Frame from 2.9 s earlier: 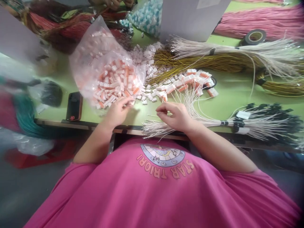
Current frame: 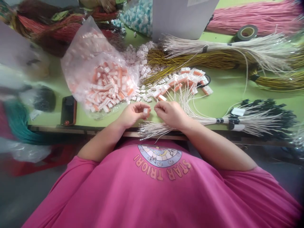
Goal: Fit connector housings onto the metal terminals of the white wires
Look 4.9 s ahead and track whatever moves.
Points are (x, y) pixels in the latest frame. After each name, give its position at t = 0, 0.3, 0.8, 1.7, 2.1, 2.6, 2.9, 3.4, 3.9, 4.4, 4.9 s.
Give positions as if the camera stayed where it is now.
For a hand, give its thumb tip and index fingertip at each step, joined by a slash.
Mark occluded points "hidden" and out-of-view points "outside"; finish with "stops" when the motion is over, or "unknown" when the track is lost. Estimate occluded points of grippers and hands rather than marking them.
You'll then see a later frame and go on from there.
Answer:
bunch of white wires: (188, 112) (187, 112) (184, 110) (187, 120) (187, 119) (187, 120) (188, 118) (190, 116) (189, 116) (188, 116) (191, 116)
white and orange connector housing: (146, 111) (148, 113) (173, 87) hidden hidden hidden hidden hidden hidden hidden hidden
white and orange connector housing: hidden hidden hidden hidden hidden hidden (126, 106) (147, 110) (147, 110) (148, 110) (150, 110)
left hand: (150, 114)/(149, 108) (152, 116)/(152, 110) (127, 96)/(124, 85) (120, 99)/(118, 90) (129, 111)/(124, 104) (127, 112)/(127, 110) (130, 110)/(129, 105) (147, 107)/(148, 109) (152, 112)/(151, 109) (161, 111)/(164, 109) (151, 110)/(151, 104)
right hand: (156, 109)/(155, 111) (154, 111)/(153, 114) (179, 88)/(176, 91) (158, 125)/(157, 127) (153, 128)/(154, 125) (153, 119)/(157, 122) (154, 116)/(159, 119) (157, 110)/(159, 113) (155, 107)/(157, 110) (166, 101)/(170, 104) (160, 108)/(168, 112)

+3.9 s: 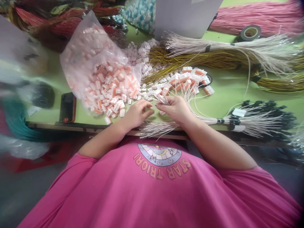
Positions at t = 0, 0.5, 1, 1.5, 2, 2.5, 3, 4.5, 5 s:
white and orange connector housing: (148, 109) (149, 109) (151, 109) (152, 112) (157, 96) (148, 110) hidden hidden hidden
left hand: (153, 111)/(152, 108) (162, 110)/(165, 108) (152, 108)/(152, 103) (156, 112)/(156, 108) (144, 102)/(144, 96) (134, 95)/(134, 88) (155, 111)/(155, 104) (155, 108)/(152, 105) (155, 108)/(152, 105)
right hand: (157, 106)/(158, 109) (168, 100)/(172, 103) (161, 107)/(170, 111) (158, 108)/(162, 113) (163, 99)/(170, 106) (165, 102)/(168, 107) (161, 106)/(165, 110) (162, 107)/(163, 110) (162, 107)/(160, 108)

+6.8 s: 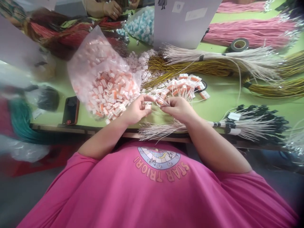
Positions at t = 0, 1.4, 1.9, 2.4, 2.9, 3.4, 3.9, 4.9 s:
white and orange connector housing: (148, 106) (155, 110) (155, 111) (153, 109) (147, 112) hidden hidden hidden
white and orange connector housing: hidden hidden hidden hidden (120, 107) (150, 107) (152, 109) (155, 111)
left hand: (154, 111)/(153, 105) (161, 112)/(157, 110) (163, 113)/(158, 111) (159, 109)/(156, 107) (120, 111)/(118, 107) (150, 108)/(154, 108) (156, 109)/(155, 103) (159, 112)/(158, 108)
right hand: (163, 109)/(166, 112) (161, 109)/(164, 113) (160, 110)/(160, 114) (159, 108)/(163, 112) (162, 102)/(166, 107) (162, 106)/(167, 109) (162, 109)/(166, 111) (161, 109)/(163, 112)

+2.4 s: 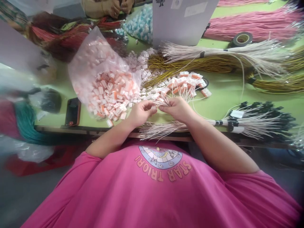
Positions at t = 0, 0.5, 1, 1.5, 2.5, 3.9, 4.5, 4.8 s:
white and orange connector housing: (154, 109) (147, 112) hidden hidden hidden hidden hidden hidden
white and orange connector housing: hidden (121, 107) (150, 107) (153, 108) (155, 110) hidden hidden hidden
left hand: (159, 109)/(157, 106) (121, 111)/(119, 107) (151, 108)/(154, 107) (156, 109)/(156, 103) (160, 111)/(159, 107) (158, 107)/(156, 106) (160, 109)/(156, 110) (160, 109)/(158, 108)
right hand: (160, 107)/(164, 112) (163, 101)/(167, 106) (162, 106)/(168, 108) (163, 108)/(166, 110) stops

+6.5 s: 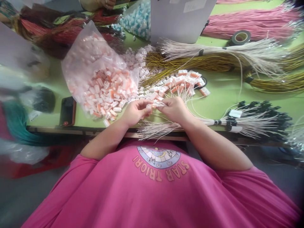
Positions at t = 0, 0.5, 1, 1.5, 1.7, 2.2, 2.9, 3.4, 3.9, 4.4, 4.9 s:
white and orange connector housing: (149, 107) (152, 110) (151, 109) (142, 117) (142, 117) hidden hidden hidden hidden hidden hidden
white and orange connector housing: hidden hidden hidden hidden (123, 101) (147, 107) (150, 107) (150, 109) (151, 109) (151, 111) (141, 117)
left hand: (152, 109)/(153, 103) (158, 112)/(154, 112) (155, 112)/(154, 112) (122, 105)/(119, 102) (126, 104)/(128, 101) (153, 108)/(151, 101) (153, 109)/(152, 104) (155, 110)/(154, 106) (156, 110)/(155, 108) (157, 111)/(156, 109) (116, 105)/(116, 105)
right hand: (157, 106)/(166, 112) (156, 109)/(158, 113) (154, 108)/(158, 113) (163, 101)/(165, 104) (163, 103)/(163, 108) (161, 107)/(161, 108) (159, 106)/(164, 110) (160, 107)/(166, 112) (157, 107)/(159, 111) (157, 108)/(158, 111) (164, 98)/(164, 103)

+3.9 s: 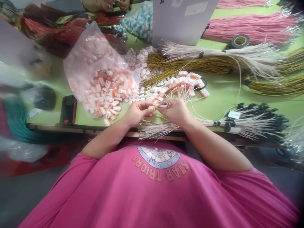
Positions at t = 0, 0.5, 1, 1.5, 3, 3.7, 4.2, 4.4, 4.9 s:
white and orange connector housing: (152, 109) (152, 110) (142, 116) (142, 116) hidden hidden hidden hidden hidden
white and orange connector housing: hidden hidden hidden (140, 106) (150, 109) (142, 116) hidden hidden hidden
white and orange connector housing: hidden hidden hidden hidden hidden (123, 102) (151, 107) (151, 107) (152, 109)
left hand: (157, 110)/(155, 108) (158, 110)/(157, 109) (117, 104)/(117, 104) (139, 105)/(141, 105) (153, 112)/(154, 106) (126, 103)/(128, 102) (155, 108)/(153, 104) (156, 109)/(154, 105) (158, 111)/(157, 106)
right hand: (158, 107)/(160, 110) (157, 108)/(159, 110) (164, 98)/(164, 103) (160, 106)/(165, 111) (156, 106)/(158, 110) (162, 104)/(164, 107) (160, 107)/(162, 111) (158, 108)/(161, 112) (158, 109)/(160, 112)

